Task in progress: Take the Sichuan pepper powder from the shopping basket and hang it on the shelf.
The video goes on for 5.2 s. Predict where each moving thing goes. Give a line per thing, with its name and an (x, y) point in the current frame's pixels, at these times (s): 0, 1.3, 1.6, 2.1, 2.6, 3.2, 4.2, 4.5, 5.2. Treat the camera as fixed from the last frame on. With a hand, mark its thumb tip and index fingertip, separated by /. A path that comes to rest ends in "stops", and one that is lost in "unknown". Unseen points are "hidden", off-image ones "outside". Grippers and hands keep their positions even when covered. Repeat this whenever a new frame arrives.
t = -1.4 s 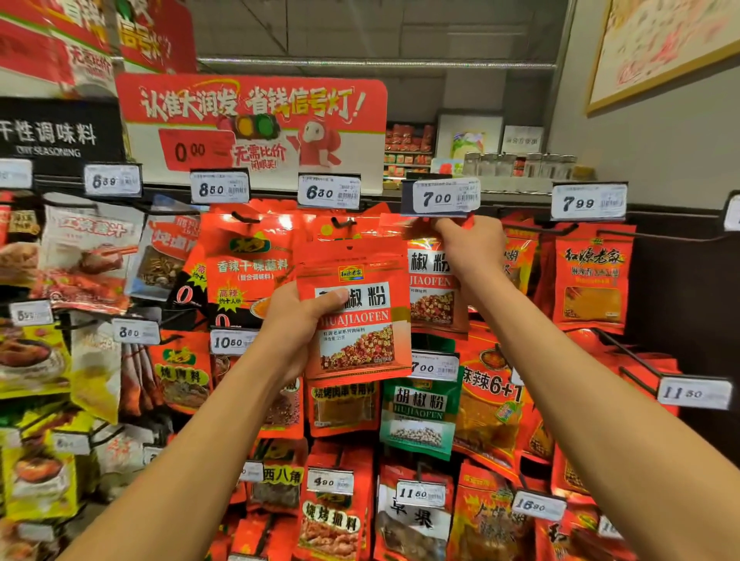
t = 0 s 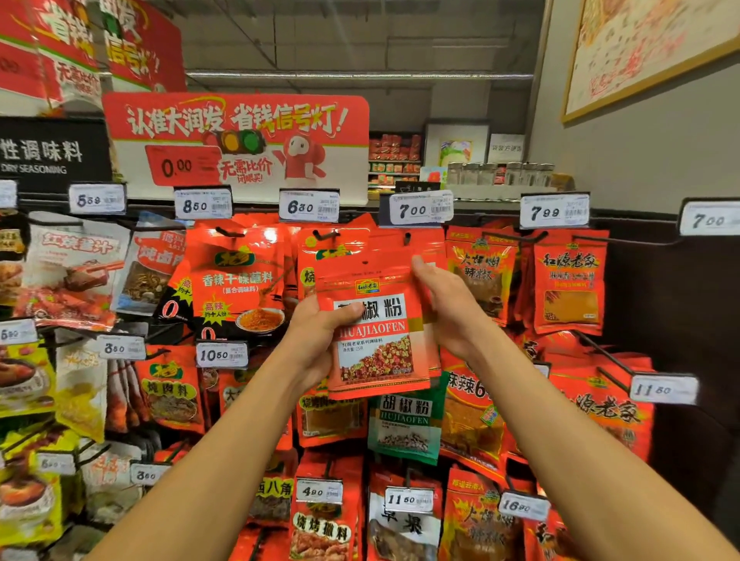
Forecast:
red Sichuan pepper powder packet: (395, 310) (419, 282) (425, 277) hidden hidden hidden hidden hidden hidden
red Sichuan pepper powder packet: (372, 330) (357, 310) (379, 305) (410, 287) (402, 285) (404, 274) stops
left hand: (363, 310)/(362, 297) (341, 275)/(352, 283) (366, 271)/(372, 279) (390, 246)/(391, 258) (391, 247)/(382, 265) (360, 283)/(365, 285) outside outside outside
right hand: (407, 260)/(390, 273) (418, 235)/(431, 253) (444, 238)/(444, 242) (425, 238)/(424, 253) (422, 238)/(424, 258) (465, 277)/(455, 283) outside outside outside

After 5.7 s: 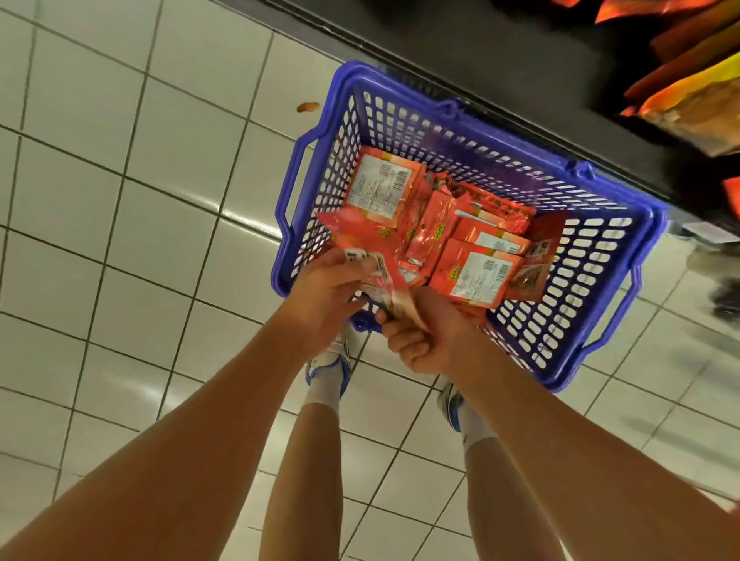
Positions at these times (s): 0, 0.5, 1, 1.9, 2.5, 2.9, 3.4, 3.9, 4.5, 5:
red Sichuan pepper powder packet: (372, 264) (321, 274) (319, 278) hidden hidden hidden hidden hidden hidden hidden
left hand: (377, 269)/(378, 254) (322, 257)/(320, 254) (318, 251)/(319, 247) unknown
right hand: (387, 306)/(383, 318) (347, 296)/(347, 299) (412, 336)/(404, 320) unknown

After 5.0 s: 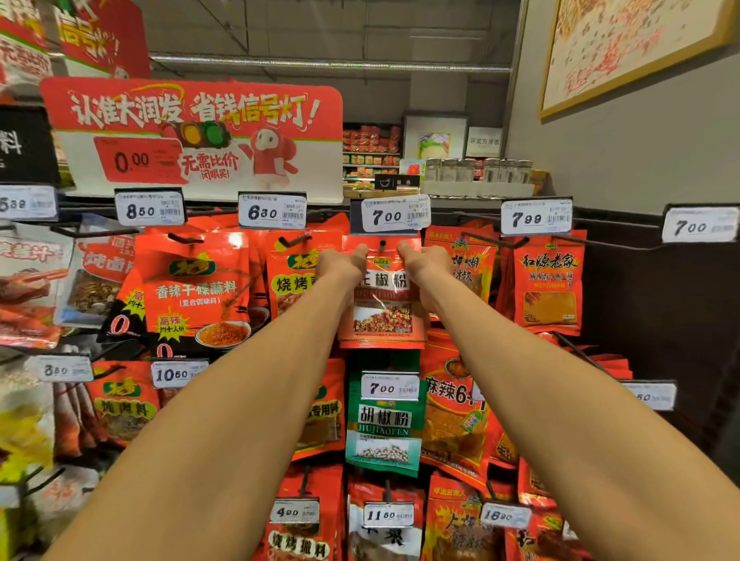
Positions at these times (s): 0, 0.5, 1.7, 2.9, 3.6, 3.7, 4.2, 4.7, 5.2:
red Sichuan pepper powder packet: hidden hidden hidden outside outside outside (389, 435) (392, 306) (394, 302)
red Sichuan pepper powder packet: hidden hidden hidden outside outside outside (304, 444) (307, 342) (321, 331)
red Sichuan pepper powder packet: hidden hidden hidden outside outside outside (283, 467) (295, 364) (308, 345)
left hand: (366, 244)/(352, 260) (330, 311)/(339, 318) outside outside outside outside (277, 444)/(280, 434) (280, 324)/(283, 329) (293, 309)/(295, 317)
right hand: (399, 241)/(401, 260) (439, 314)/(430, 323) outside outside outside outside (382, 368)/(376, 382) (400, 242)/(396, 258) (395, 241)/(400, 263)

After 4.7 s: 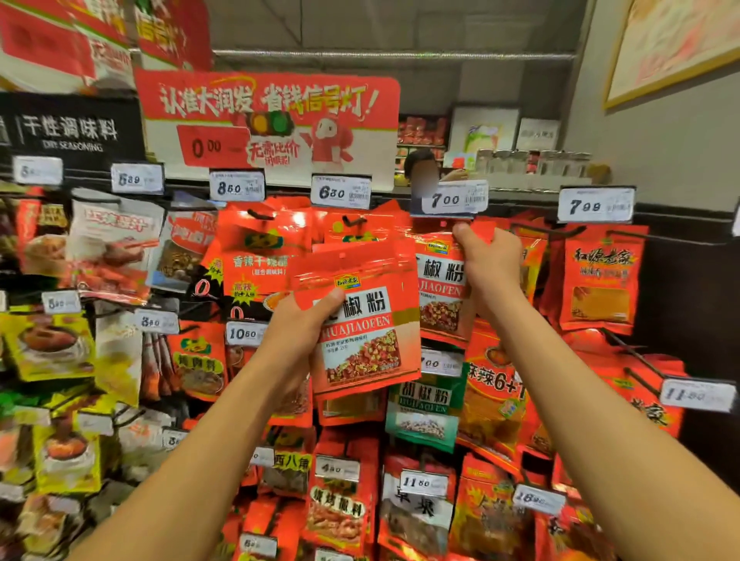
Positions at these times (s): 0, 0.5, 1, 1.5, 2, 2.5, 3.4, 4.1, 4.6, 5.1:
red Sichuan pepper powder packet: (444, 283) (443, 282) (454, 271) hidden hidden hidden hidden hidden hidden hidden
red Sichuan pepper powder packet: (365, 310) (378, 301) (394, 301) (443, 285) (447, 281) hidden hidden hidden hidden hidden
red Sichuan pepper powder packet: (354, 329) (366, 313) (382, 319) (387, 311) (381, 310) (427, 291) (431, 279) (436, 271) (436, 267) hidden
left hand: (344, 292)/(345, 297) (355, 280)/(356, 287) (375, 285)/(376, 285) (379, 282)/(379, 281) (366, 265)/(372, 276) (410, 237)/(415, 251) (416, 231)/(402, 244) (409, 249)/(408, 256) (372, 430)/(383, 436) outside
right hand: (456, 224)/(452, 239) (448, 225)/(452, 246) (465, 228)/(474, 233) (449, 233)/(452, 243) (447, 224)/(450, 240) (453, 229)/(450, 241) (447, 222)/(450, 242) (477, 244)/(471, 267) (469, 448)/(465, 455) outside

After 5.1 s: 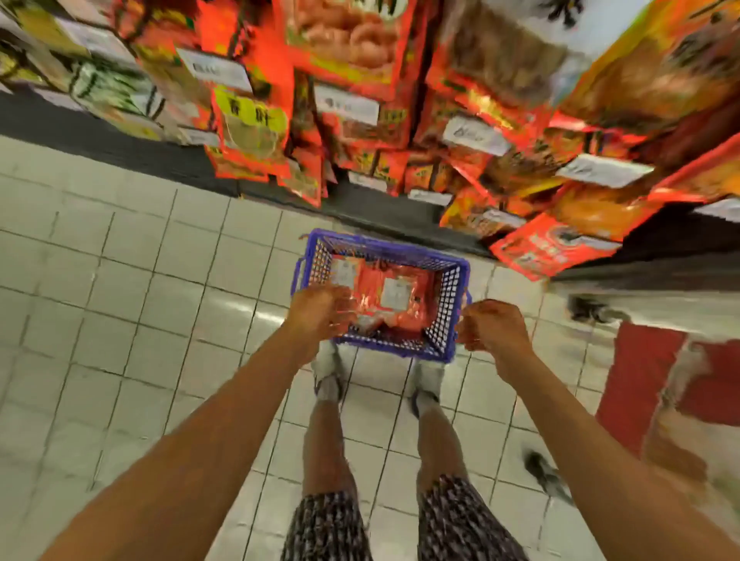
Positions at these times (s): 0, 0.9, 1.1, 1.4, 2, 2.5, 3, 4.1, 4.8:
red Sichuan pepper powder packet: hidden hidden (377, 307) (351, 306) (346, 305) (356, 288) (327, 93) hidden hidden
red Sichuan pepper powder packet: hidden hidden hidden hidden (404, 306) (405, 287) (573, 66) hidden hidden
left hand: (346, 296)/(353, 293) (356, 323)/(360, 324) (367, 318)/(368, 315) (346, 311)/(347, 304) (341, 312)/(342, 306) (352, 276)/(354, 280) (294, 13)/outside unknown
right hand: (464, 318)/(461, 323) (416, 308)/(418, 314) (392, 322)/(383, 315) (391, 311)/(395, 297) (394, 302)/(399, 287) (402, 271)/(399, 268) outside unknown

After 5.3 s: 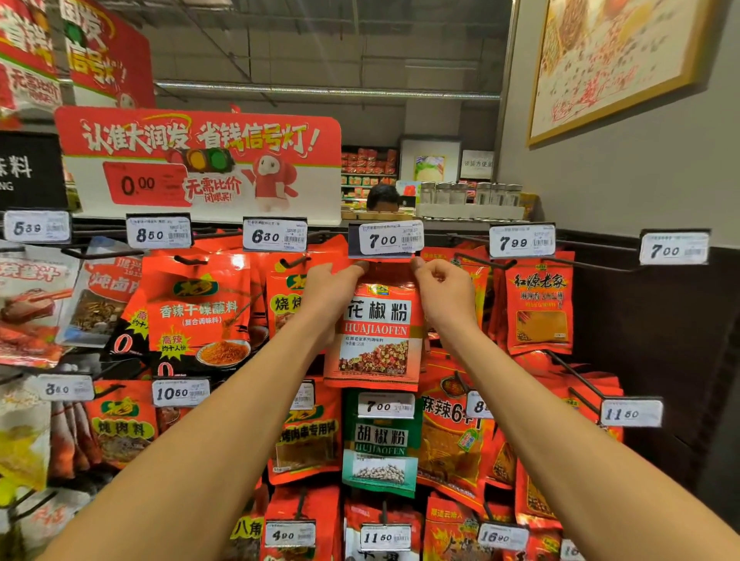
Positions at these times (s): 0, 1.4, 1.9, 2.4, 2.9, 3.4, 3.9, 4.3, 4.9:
left hand: (366, 262)/(361, 269) (321, 341)/(332, 347) outside outside outside outside outside outside outside
right hand: (417, 254)/(411, 280) (440, 327)/(432, 337) outside outside outside outside outside outside outside

